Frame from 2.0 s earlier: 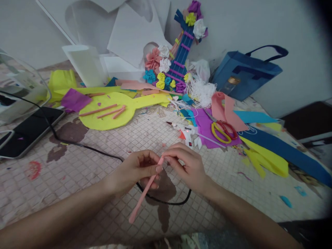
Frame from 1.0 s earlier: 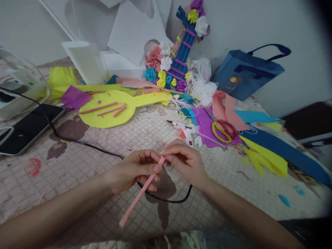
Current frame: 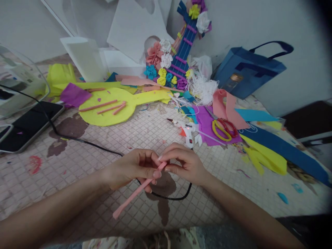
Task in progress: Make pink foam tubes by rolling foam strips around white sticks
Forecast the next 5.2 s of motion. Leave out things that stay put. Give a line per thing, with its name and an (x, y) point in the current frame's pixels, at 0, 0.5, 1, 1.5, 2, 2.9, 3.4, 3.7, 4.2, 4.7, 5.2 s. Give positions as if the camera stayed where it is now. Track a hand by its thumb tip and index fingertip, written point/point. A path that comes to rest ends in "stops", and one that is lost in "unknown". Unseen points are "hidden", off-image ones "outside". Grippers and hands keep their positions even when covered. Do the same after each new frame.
pink foam tube: (140, 190) (141, 187) (140, 186) (137, 190) (136, 191) (139, 173) (138, 165) stops
white hot glue gun: (187, 129) (187, 129) (187, 129) (187, 129) (187, 129) (187, 129) (189, 124) (186, 135) (182, 144) stops
left hand: (162, 176)/(161, 169) (165, 175)/(160, 169) (162, 166)/(158, 164) (162, 172)/(161, 169) (162, 170)/(161, 167) (156, 152)/(152, 151) (150, 143)/(149, 138) (148, 141)/(147, 137) stops
right hand: (165, 170)/(160, 164) (165, 164)/(163, 162) (175, 144)/(170, 150) (164, 166)/(161, 165) (164, 164)/(161, 163) (188, 133)/(194, 139) (191, 141)/(182, 139) (184, 151)/(181, 152) (178, 158)/(178, 156) stops

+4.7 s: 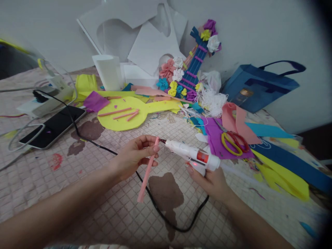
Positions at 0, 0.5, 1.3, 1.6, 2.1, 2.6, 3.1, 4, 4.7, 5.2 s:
pink foam tube: (148, 169) (149, 169) (149, 169) (148, 169) (149, 168) (151, 182) (154, 191) (156, 189) (153, 190) (152, 196)
white hot glue gun: (193, 155) (193, 155) (194, 155) (194, 155) (197, 144) (191, 139) stops
left hand: (161, 148)/(159, 143) (162, 148)/(160, 143) (161, 148)/(159, 142) (160, 147)/(159, 142) (161, 147)/(158, 141) (167, 160)/(166, 155) (173, 169)/(173, 164) (175, 171)/(171, 159) (170, 166)/(169, 155) (173, 172)/(168, 155)
right hand: (188, 167)/(188, 165) (188, 167)/(189, 166) (188, 167)/(189, 165) (188, 167)/(188, 165) (189, 156)/(190, 150) (203, 141)/(202, 145) (184, 164)/(174, 158) (186, 160)/(186, 164) (180, 175)/(174, 155) (176, 170)/(163, 163)

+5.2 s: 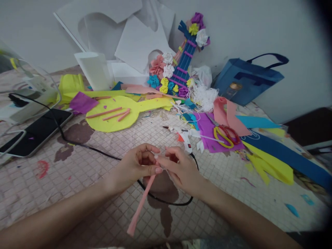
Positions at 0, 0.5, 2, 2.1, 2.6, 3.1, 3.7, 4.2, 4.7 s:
pink foam tube: (144, 196) (149, 184) (151, 174) (153, 171) (171, 154) (169, 159) (161, 174) (156, 179) (154, 179)
left hand: (164, 170)/(160, 153) (165, 172)/(159, 153) (151, 149)/(152, 143) (151, 148)/(150, 141) (155, 155)/(148, 152) (161, 155)/(164, 163) (165, 168)/(164, 175) (167, 170)/(164, 172) (166, 167)/(164, 169)
right hand: (169, 167)/(155, 161) (175, 156)/(177, 161) (174, 155)/(175, 157) (172, 157)/(172, 164) (173, 160)/(174, 149) (176, 156)/(173, 155) (173, 154)/(169, 160) (174, 155)/(164, 159) (171, 162)/(166, 159)

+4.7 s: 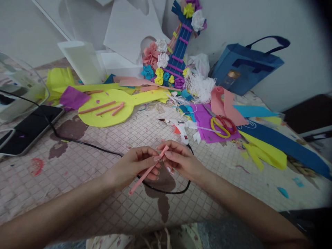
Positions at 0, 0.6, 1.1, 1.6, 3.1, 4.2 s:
left hand: (161, 158)/(160, 161) (162, 160)/(160, 156) (161, 162)/(159, 156) (162, 162)/(159, 156) (164, 164)/(160, 154) (164, 164)/(163, 161)
right hand: (166, 153)/(161, 150) (165, 154)/(162, 150) (166, 152)/(164, 151) (166, 152)/(164, 150) (164, 153)/(164, 155) (164, 152)/(166, 156)

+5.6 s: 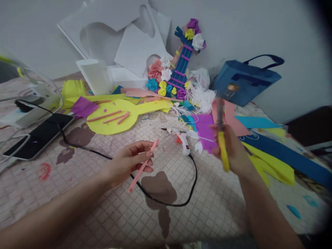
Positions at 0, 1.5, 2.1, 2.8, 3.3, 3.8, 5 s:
pink foam tube: (144, 166) (140, 165) (139, 166) (145, 177) (144, 182) (143, 180) (148, 177)
scissors with yellow and red handles: hidden (187, 168) (193, 150) (205, 141) (215, 133) stops
left hand: (154, 153)/(155, 149) (151, 154)/(155, 149) (151, 155)/(154, 149) (158, 164)/(157, 162) (159, 170)/(159, 166) (158, 167)/(157, 163) (161, 170)/(159, 166)

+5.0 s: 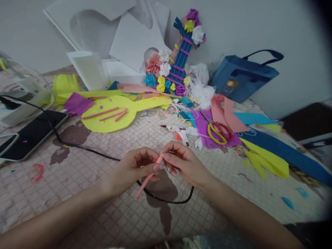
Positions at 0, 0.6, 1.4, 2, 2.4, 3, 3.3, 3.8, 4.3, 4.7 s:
pink foam tube: (149, 176) (147, 173) (142, 163) (138, 158) (137, 157) (137, 156) (137, 155) (141, 163) (148, 175) (151, 176)
white hot glue gun: (181, 133) (181, 133) (182, 133) (185, 126) (188, 139) (186, 139) (187, 138) (182, 132) stops
left hand: (163, 168)/(160, 165) (157, 158)/(157, 156) (150, 148)/(149, 145) (147, 144)/(147, 141) (146, 143)/(144, 141) (146, 143)/(145, 141) (145, 143)/(144, 140) (150, 149)/(148, 144) (160, 162)/(157, 157) (162, 165)/(158, 160)
right hand: (163, 155)/(164, 157) (166, 162)/(153, 153) (182, 136)/(190, 142) (189, 140)/(185, 143) (187, 149)/(181, 156) (185, 149)/(190, 164) (185, 149)/(190, 164) (181, 131)/(180, 137) (169, 150)/(164, 150) (164, 153)/(164, 156)

